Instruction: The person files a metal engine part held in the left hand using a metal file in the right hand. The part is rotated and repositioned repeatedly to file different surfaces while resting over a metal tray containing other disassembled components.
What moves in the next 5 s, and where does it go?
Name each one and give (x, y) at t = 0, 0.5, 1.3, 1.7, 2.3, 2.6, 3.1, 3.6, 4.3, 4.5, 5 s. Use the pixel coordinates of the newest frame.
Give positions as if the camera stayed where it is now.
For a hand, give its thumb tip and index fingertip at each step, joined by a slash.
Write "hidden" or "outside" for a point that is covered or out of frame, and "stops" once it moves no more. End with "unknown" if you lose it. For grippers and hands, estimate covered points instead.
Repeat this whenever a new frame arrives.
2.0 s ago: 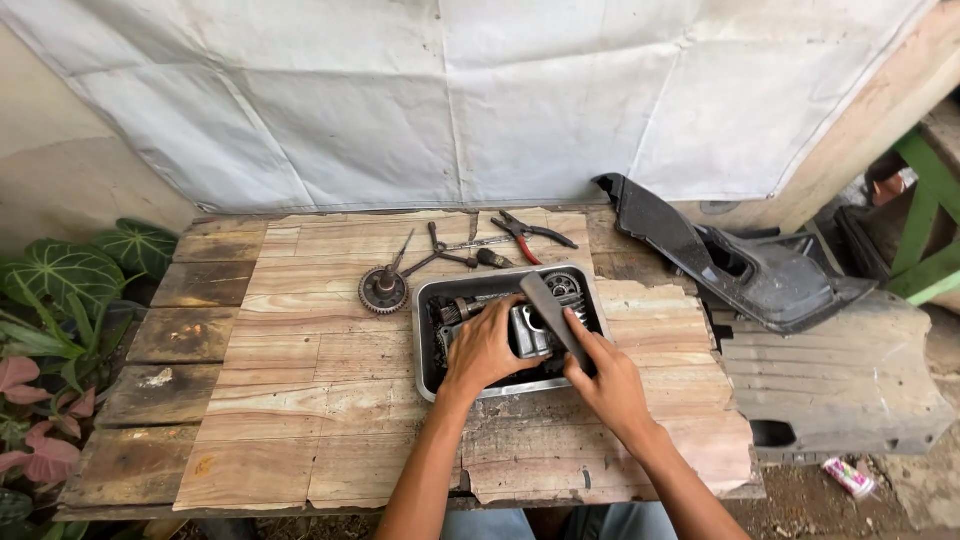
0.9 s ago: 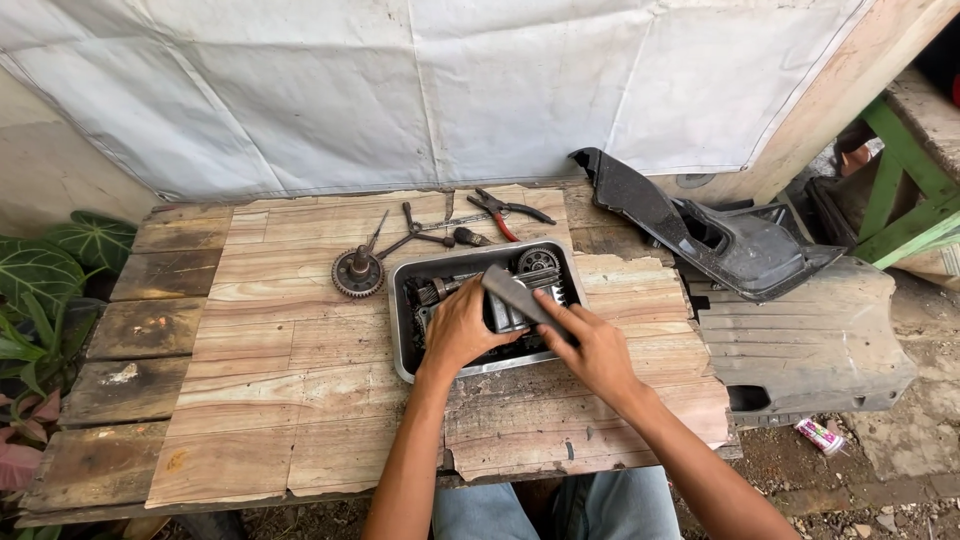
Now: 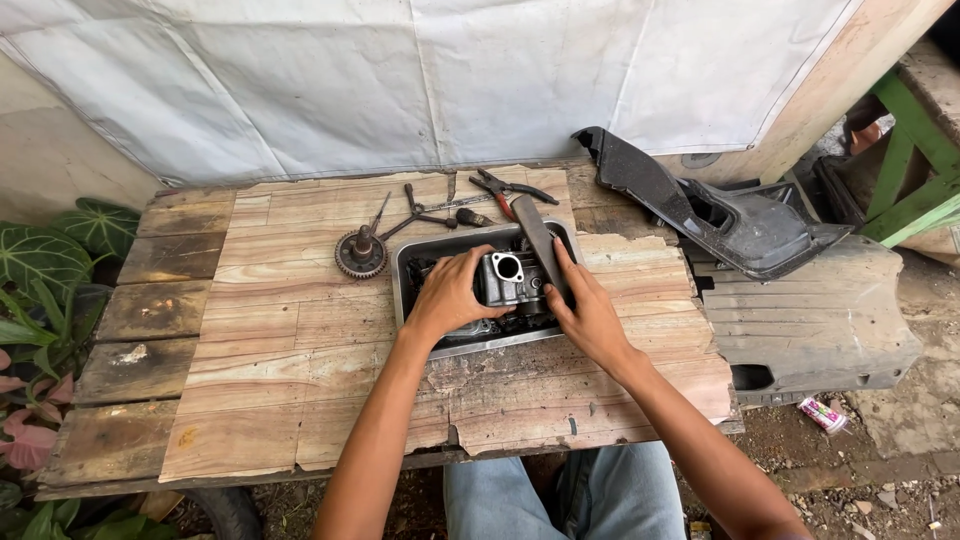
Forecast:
flat gray metal file: (543, 247) (534, 251) (515, 274) (516, 271) (523, 277) (530, 264) (529, 269) (522, 267) (513, 282) (524, 268) (519, 270)
right hand: (542, 290)/(548, 240) (534, 291)/(545, 241) (525, 303)/(526, 267) (530, 298)/(522, 258) (537, 304)/(529, 263) (544, 290)/(540, 251) (544, 292)/(538, 256) (535, 295)/(532, 257) (527, 308)/(523, 268) (535, 295)/(532, 256) (536, 297)/(531, 260)

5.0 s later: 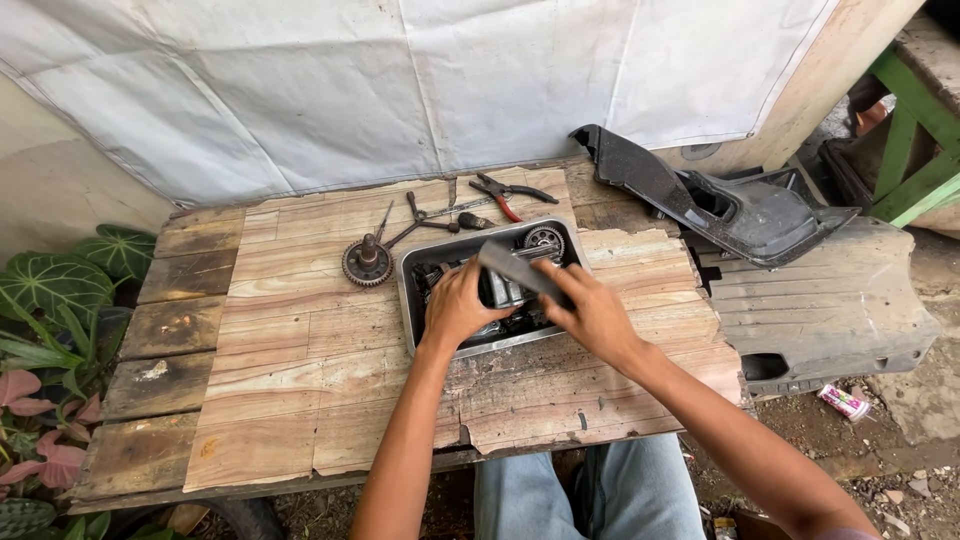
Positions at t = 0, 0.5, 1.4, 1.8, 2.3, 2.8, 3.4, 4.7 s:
flat gray metal file: (523, 273) (523, 273) (526, 273) (515, 283) (523, 262) (527, 265) (514, 282) (550, 251)
right hand: (541, 299)/(534, 263) (541, 301)/(534, 263) (539, 299)/(533, 260) (536, 300)/(526, 271) (538, 290)/(533, 253) (540, 291)/(535, 254) (525, 309)/(519, 264) (555, 280)/(557, 242)

